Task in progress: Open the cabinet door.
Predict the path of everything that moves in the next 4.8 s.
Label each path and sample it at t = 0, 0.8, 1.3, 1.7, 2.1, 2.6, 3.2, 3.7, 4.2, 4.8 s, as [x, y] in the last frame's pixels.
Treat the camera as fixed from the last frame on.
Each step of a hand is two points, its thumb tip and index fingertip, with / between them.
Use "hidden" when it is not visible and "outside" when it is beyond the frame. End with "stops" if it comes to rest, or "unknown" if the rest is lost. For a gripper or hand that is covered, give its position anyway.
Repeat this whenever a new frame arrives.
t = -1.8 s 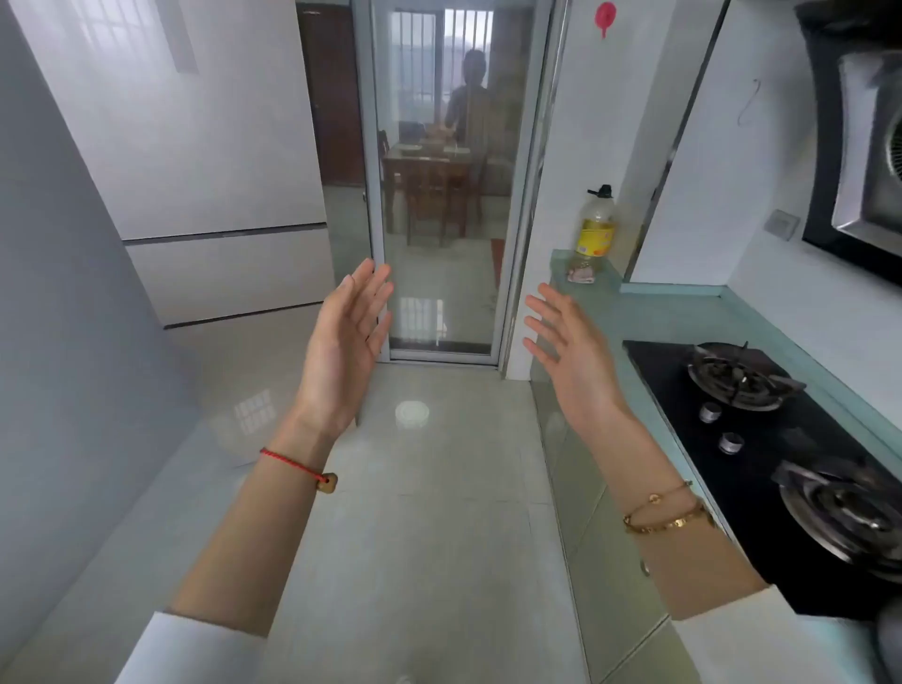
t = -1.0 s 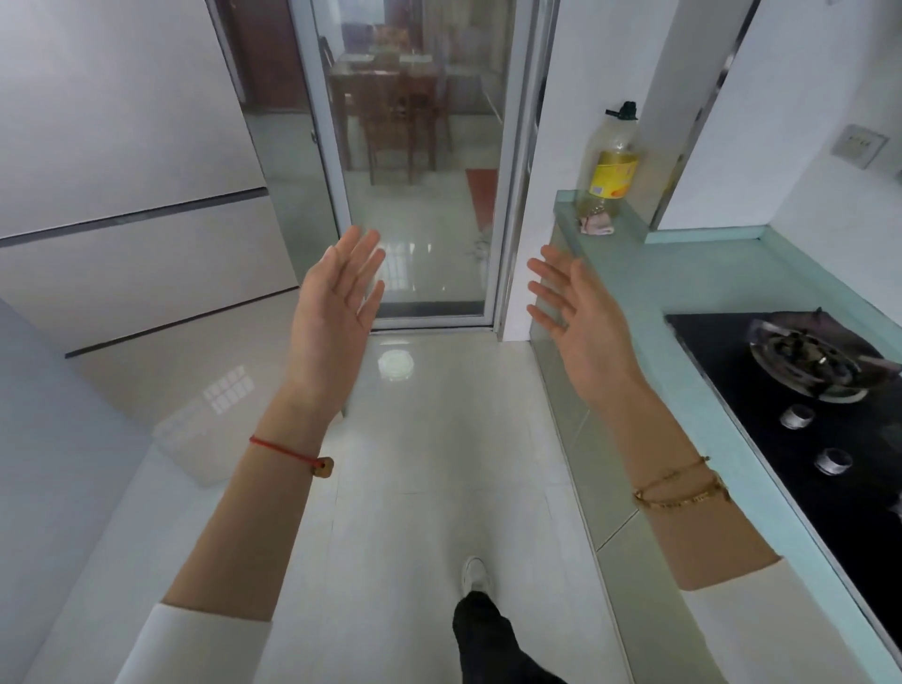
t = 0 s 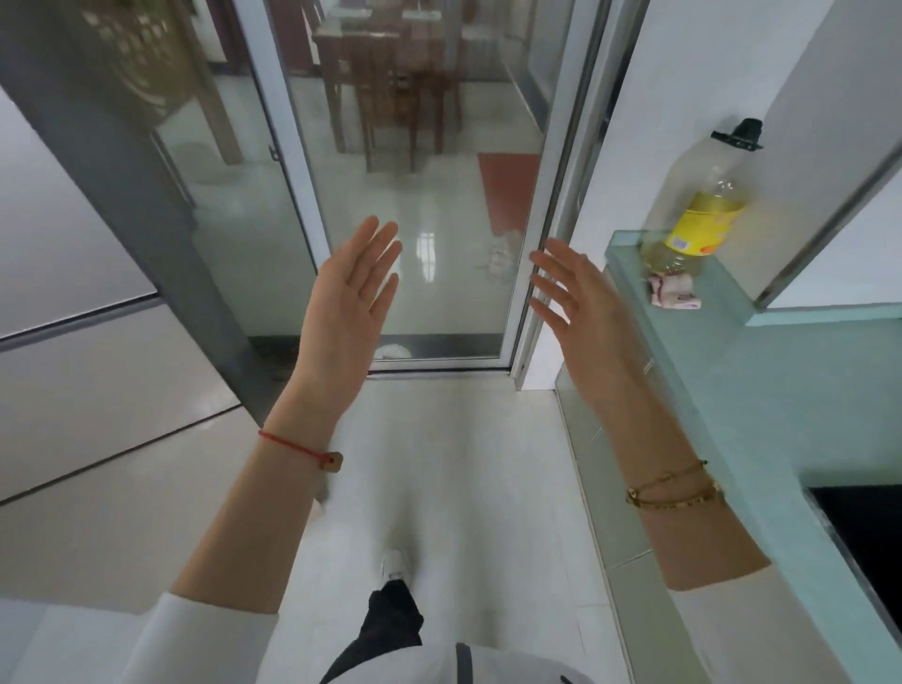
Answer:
pale green cabinet door: [574, 412] [574, 412] [574, 412] [574, 412] [574, 412] [574, 412] [599, 373] [561, 360] [525, 336] [506, 313]
left hand: [346, 250]/[377, 222] [487, 120]/[512, 119] [597, 138]/[619, 139] [625, 183]/[637, 186] [615, 304]/[621, 312] [638, 347]/[652, 342] [594, 346]/[613, 335] [540, 340]/[549, 320] [505, 315]/[500, 291] [502, 304]/[495, 273]
right hand: [571, 255]/[544, 242] [608, 157]/[599, 152] [680, 177]/[675, 167] [687, 229]/[690, 226] [651, 329]/[652, 321] [637, 369]/[648, 360] [620, 359]/[634, 347] [558, 328]/[558, 320] [505, 290]/[510, 276] [499, 272]/[502, 253]

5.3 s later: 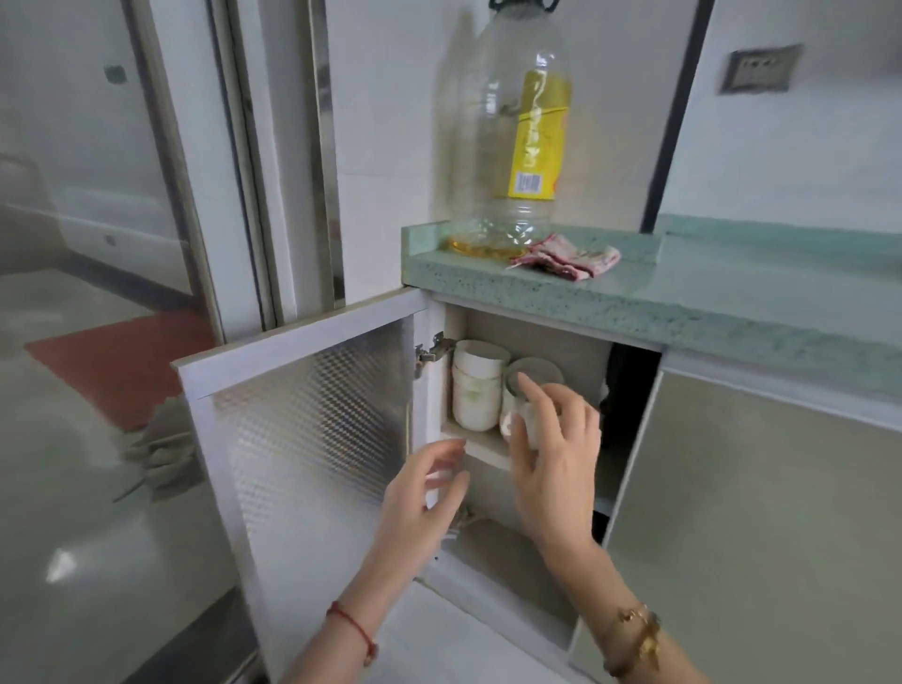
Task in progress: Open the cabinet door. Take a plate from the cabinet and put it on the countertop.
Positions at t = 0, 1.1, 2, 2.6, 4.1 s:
pale green cabinet door: [761, 543] [826, 683] outside outside outside
blue and white floral plate: hidden hidden outside outside [654, 598]
left hand: [462, 476]/[467, 443] [701, 543]/[693, 528] unknown
right hand: [524, 420]/[529, 379] [726, 476]/[765, 437] unknown

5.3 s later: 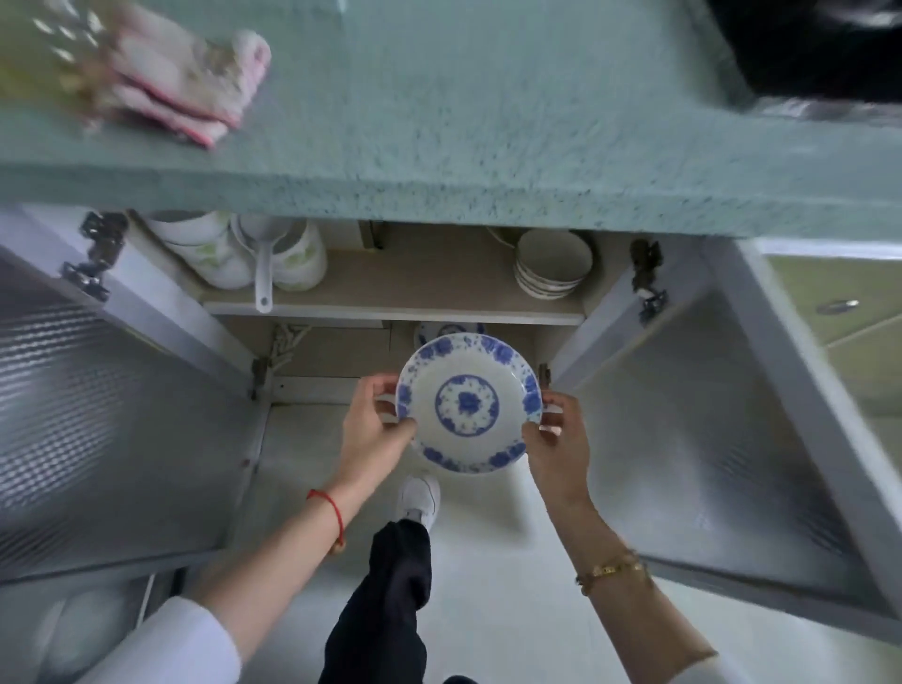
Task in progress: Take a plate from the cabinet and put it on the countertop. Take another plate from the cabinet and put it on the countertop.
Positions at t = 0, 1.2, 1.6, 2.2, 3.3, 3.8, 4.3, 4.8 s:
blue and white floral plate: [468, 403] hidden hidden hidden outside outside outside outside

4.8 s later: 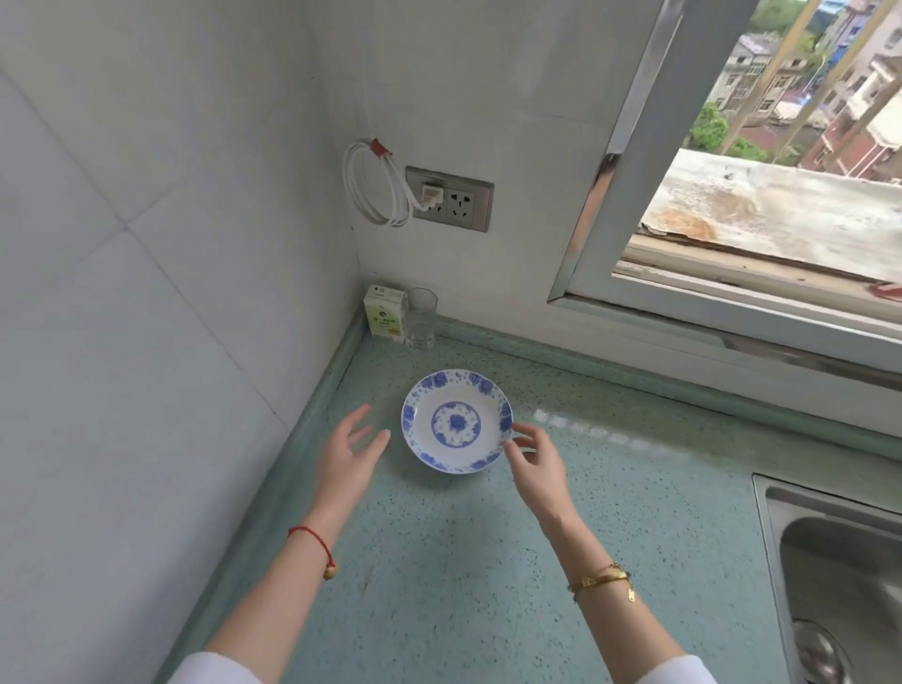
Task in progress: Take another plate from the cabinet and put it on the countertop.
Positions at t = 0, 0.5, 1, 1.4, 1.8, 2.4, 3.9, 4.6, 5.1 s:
left hand: [389, 429]/[370, 401] outside/[295, 650] unknown
right hand: [508, 438]/[514, 423] [464, 615]/[441, 573] unknown

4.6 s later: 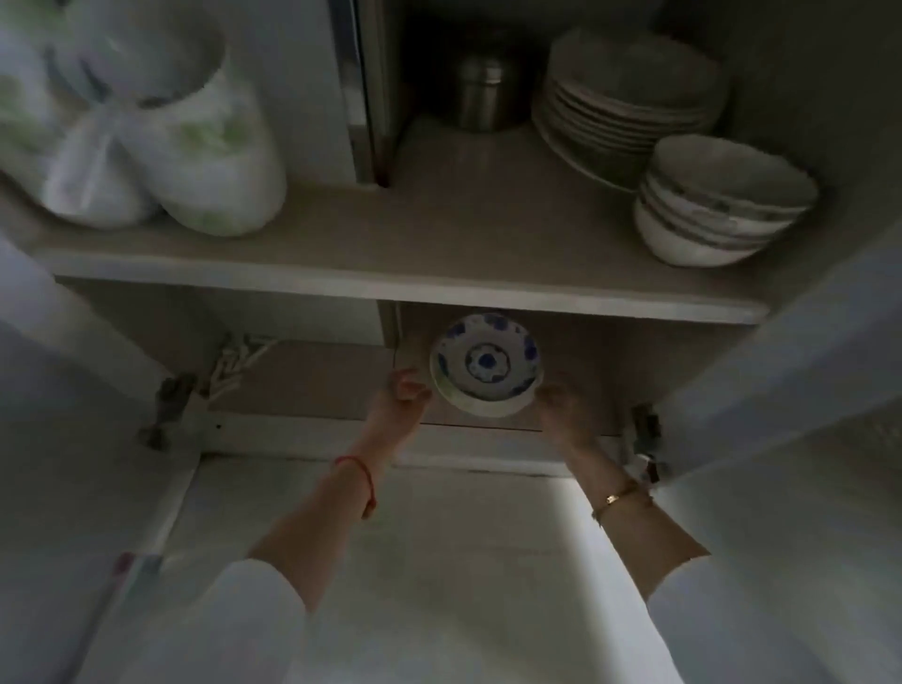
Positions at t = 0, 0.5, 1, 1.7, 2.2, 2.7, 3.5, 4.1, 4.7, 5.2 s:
left hand: [426, 397]/[417, 380] [453, 369]/[449, 354] [448, 397]/[450, 372] [392, 558]/[298, 271] unknown
right hand: [540, 397]/[539, 392] [527, 374]/[532, 365] [531, 399]/[533, 384] outside unknown

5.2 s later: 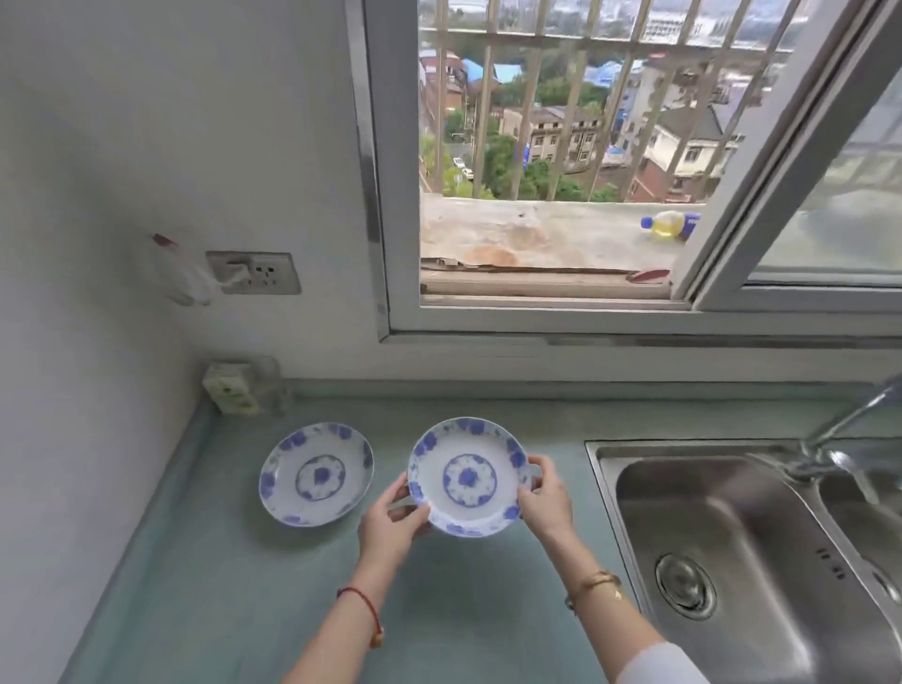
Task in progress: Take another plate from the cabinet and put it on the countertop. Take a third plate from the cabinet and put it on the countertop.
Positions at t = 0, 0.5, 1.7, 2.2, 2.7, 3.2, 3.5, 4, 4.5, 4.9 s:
blue and white floral plate: [469, 477] [466, 470] [580, 616] hidden hidden hidden hidden hidden hidden hidden
left hand: [431, 512]/[411, 478] [431, 500]/[414, 469] outside unknown
right hand: [523, 486]/[521, 465] [511, 477]/[513, 456] outside unknown

